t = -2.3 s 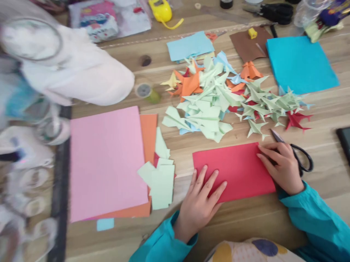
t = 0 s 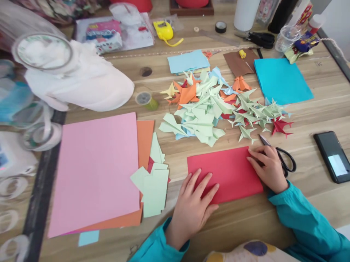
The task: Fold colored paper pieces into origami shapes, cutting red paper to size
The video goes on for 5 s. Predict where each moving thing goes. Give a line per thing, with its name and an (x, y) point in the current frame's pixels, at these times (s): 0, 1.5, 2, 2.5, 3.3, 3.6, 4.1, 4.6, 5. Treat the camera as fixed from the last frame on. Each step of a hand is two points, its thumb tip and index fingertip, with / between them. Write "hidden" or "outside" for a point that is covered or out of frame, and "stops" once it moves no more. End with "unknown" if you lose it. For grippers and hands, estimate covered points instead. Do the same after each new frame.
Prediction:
left hand: (218, 203)/(219, 186) (216, 188)/(218, 178) (221, 191)/(222, 177) (222, 195)/(221, 175) (238, 230)/(239, 193) (233, 229)/(234, 196) (205, 229)/(207, 206) (200, 213)/(207, 198) (207, 211)/(212, 197)
right hand: (250, 157)/(246, 152) (207, 202)/(213, 172) (235, 191)/(236, 169) (238, 188)/(236, 169) (238, 188)/(236, 169) (239, 188)/(236, 168) (239, 188)/(236, 168) (238, 189)/(237, 168) (221, 198)/(214, 183)

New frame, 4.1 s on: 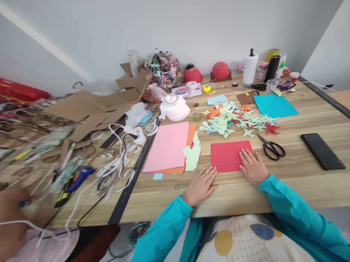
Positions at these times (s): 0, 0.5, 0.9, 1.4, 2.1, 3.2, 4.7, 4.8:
left hand: (216, 186)/(219, 171) (214, 174)/(219, 169) (219, 170)/(223, 166) (216, 165)/(218, 160) (215, 165)/(218, 161) (216, 169)/(218, 162) (221, 179)/(225, 168) (219, 179)/(223, 169)
right hand: (241, 164)/(239, 152) (240, 164)/(240, 152) (228, 168)/(224, 159) (227, 167)/(223, 161) (227, 169)/(222, 163) (226, 168)/(222, 163) (228, 166)/(221, 163) (228, 165)/(221, 162)

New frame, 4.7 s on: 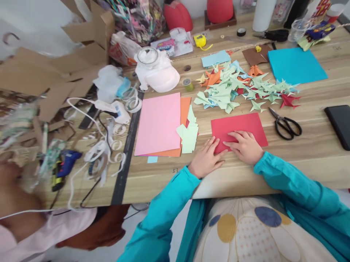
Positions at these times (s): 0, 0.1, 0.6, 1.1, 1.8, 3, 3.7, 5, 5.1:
left hand: (224, 161)/(228, 150) (222, 161)/(226, 151) (210, 163)/(218, 155) (224, 161)/(226, 153) (225, 162)/(227, 153) (230, 163)/(231, 151) (230, 162)/(230, 151) (245, 148)/(246, 145) (244, 150)/(245, 147)
right hand: (232, 147)/(223, 144) (232, 147)/(223, 143) (232, 147)/(224, 143) (231, 147)/(224, 143) (232, 148)/(223, 138) (234, 154)/(232, 152) (250, 152)/(247, 152) (251, 149)/(247, 149) (254, 145)/(249, 145)

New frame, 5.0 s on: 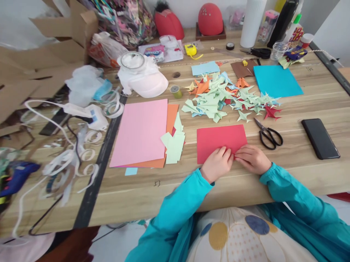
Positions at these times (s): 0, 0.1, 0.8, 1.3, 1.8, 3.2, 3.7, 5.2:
red paper sheet: (222, 143) (222, 142) (229, 142) (233, 156) (232, 157) (230, 181) (227, 182) (230, 164)
left hand: (232, 158)/(233, 155) (231, 160)/(232, 157) (205, 138)/(207, 142) (214, 140)/(214, 142) (215, 140)/(214, 145) (226, 147)/(220, 156) (223, 147)/(216, 154) (216, 154)/(210, 160)
right hand: (237, 160)/(233, 159) (240, 156)/(235, 155) (250, 132)/(242, 129) (248, 132)/(244, 138) (249, 130)/(245, 136) (225, 142)/(228, 145) (220, 143)/(225, 147) (240, 126)/(243, 131)

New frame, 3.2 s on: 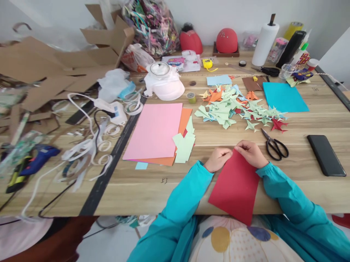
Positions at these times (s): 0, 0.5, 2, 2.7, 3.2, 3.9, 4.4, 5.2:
red paper sheet: (236, 186) (233, 187) (237, 169) (235, 148) (228, 135) (231, 140) (225, 140) (222, 138)
left hand: (234, 152)/(227, 161) (231, 153)/(224, 159) (224, 158)/(218, 163) (207, 137)/(209, 141) (198, 141)/(197, 142) (230, 155)/(232, 153) (229, 155)/(227, 157) (221, 150)/(223, 150)
right hand: (234, 147)/(235, 151) (229, 148)/(233, 152) (248, 134)/(250, 140) (265, 130)/(264, 131) (256, 146)/(260, 143) (253, 143)/(254, 142) (234, 155)/(231, 156) (253, 145)/(251, 147)

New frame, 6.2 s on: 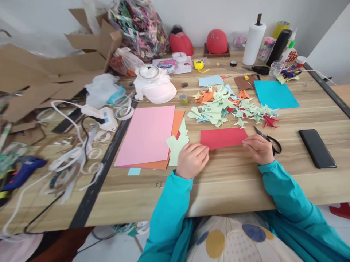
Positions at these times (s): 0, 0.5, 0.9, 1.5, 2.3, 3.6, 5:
red paper sheet: (224, 138) (223, 133) (220, 136) (225, 133) (232, 154) (234, 145) (231, 152)
light green paper scrap: (174, 153) (174, 153) (174, 153) (166, 145) stops
left hand: (208, 151)/(211, 150) (188, 148)/(194, 144) (220, 149)/(227, 143) (200, 144)/(205, 143) (209, 148)/(209, 151) (210, 145)/(208, 152) (205, 142)/(199, 140)
right hand: (245, 144)/(241, 145) (246, 142)/(244, 141) (241, 146)/(237, 146) (245, 143)/(241, 143) (254, 138)/(256, 136) (259, 130)/(248, 132) (250, 139)/(250, 137)

